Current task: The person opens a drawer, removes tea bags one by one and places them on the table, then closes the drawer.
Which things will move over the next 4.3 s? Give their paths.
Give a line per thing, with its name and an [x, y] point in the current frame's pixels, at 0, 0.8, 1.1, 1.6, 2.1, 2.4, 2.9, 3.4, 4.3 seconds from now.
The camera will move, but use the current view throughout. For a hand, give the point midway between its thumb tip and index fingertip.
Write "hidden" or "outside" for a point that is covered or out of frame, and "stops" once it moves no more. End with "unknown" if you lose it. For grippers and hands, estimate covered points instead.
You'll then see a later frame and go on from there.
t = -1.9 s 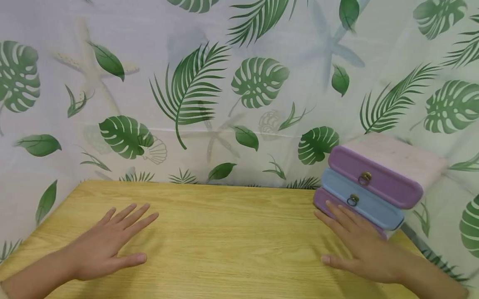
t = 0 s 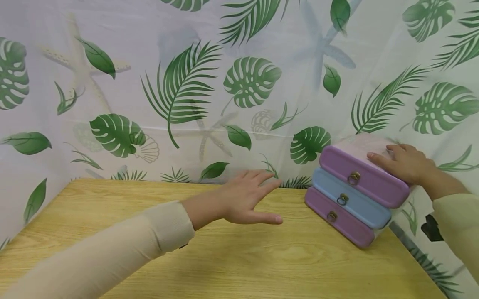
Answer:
pink three-drawer storage box: [363, 184] [365, 185] [367, 184] [359, 185] [345, 188] [340, 190] [324, 193] [312, 194] [293, 197]
purple drawer with ring pull: [359, 176] [361, 178] [363, 178] [355, 178] [335, 181] [330, 183] [315, 188] [304, 192] [287, 199]
left hand: [286, 195] [352, 192] [354, 184] [347, 182] [322, 177] [314, 174] [298, 172] [286, 176] [274, 180]
right hand: [377, 150] [377, 144] [376, 144] [372, 145] [360, 146] [352, 146] [333, 147] [320, 147] [301, 149]

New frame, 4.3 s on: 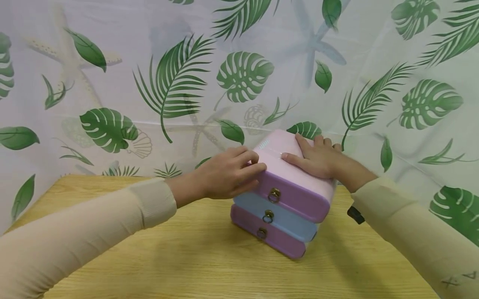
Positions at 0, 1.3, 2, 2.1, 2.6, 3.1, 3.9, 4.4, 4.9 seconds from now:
pink three-drawer storage box: [284, 189] [270, 191] [249, 190] [247, 190] [246, 188] [241, 185] [231, 172] stops
purple drawer with ring pull: [279, 192] [267, 198] [249, 200] [247, 200] [247, 197] [244, 193] [234, 177] [234, 173] [231, 169]
left hand: [267, 174] [271, 179] [253, 179] [250, 178] [249, 177] [246, 173] [237, 160] [237, 158] [235, 154]
right hand: [293, 144] [278, 145] [251, 143] [248, 142] [267, 158] [270, 176] [259, 162] [258, 159] [255, 156]

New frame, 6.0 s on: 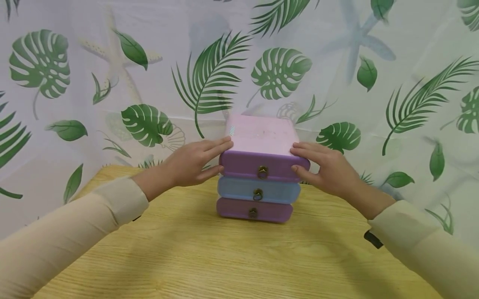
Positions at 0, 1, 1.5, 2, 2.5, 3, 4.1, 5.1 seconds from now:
purple drawer with ring pull: [263, 168] [263, 168] [263, 168] [263, 168] [263, 168] [263, 169] [263, 172] [265, 179]
left hand: [236, 156] [237, 152] [234, 154] [241, 184] [269, 187] [265, 184] [269, 186] [271, 198]
right hand: [295, 160] [293, 147] [294, 155] stops

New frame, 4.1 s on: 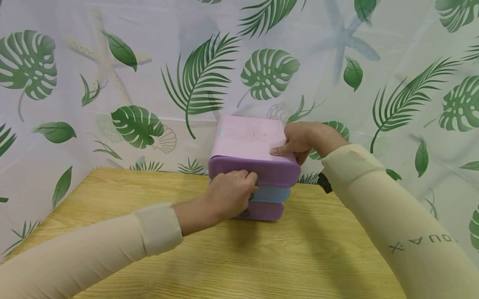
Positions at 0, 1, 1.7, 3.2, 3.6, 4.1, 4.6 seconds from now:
purple drawer with ring pull: [254, 171] [255, 178] [256, 182] [256, 187] [257, 188] [257, 190] [257, 192]
left hand: [260, 185] [261, 197] [261, 203] [262, 211] [263, 214] [263, 217] [264, 221]

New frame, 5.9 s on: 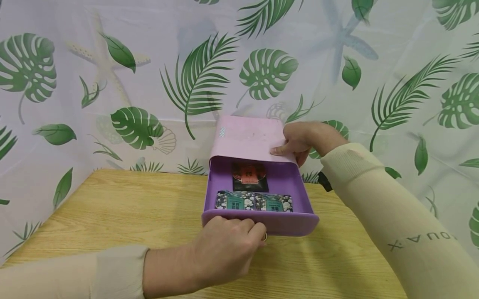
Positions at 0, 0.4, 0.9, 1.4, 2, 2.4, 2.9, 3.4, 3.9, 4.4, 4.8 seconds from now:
left hand: [265, 234] [266, 236] [265, 237] [262, 239] [264, 205] [254, 185] [244, 196] [245, 203] [245, 203] [245, 203] [247, 195]

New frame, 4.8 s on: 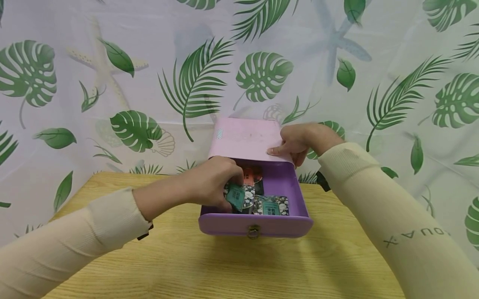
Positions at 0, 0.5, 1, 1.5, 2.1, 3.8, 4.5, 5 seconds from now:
teal floral tea bag: [237, 198] [230, 180] [201, 167] [168, 161] [141, 181] [117, 195] [119, 182] [119, 182]
left hand: [244, 195] [238, 179] [213, 166] [183, 163] [160, 181] [130, 195] unknown

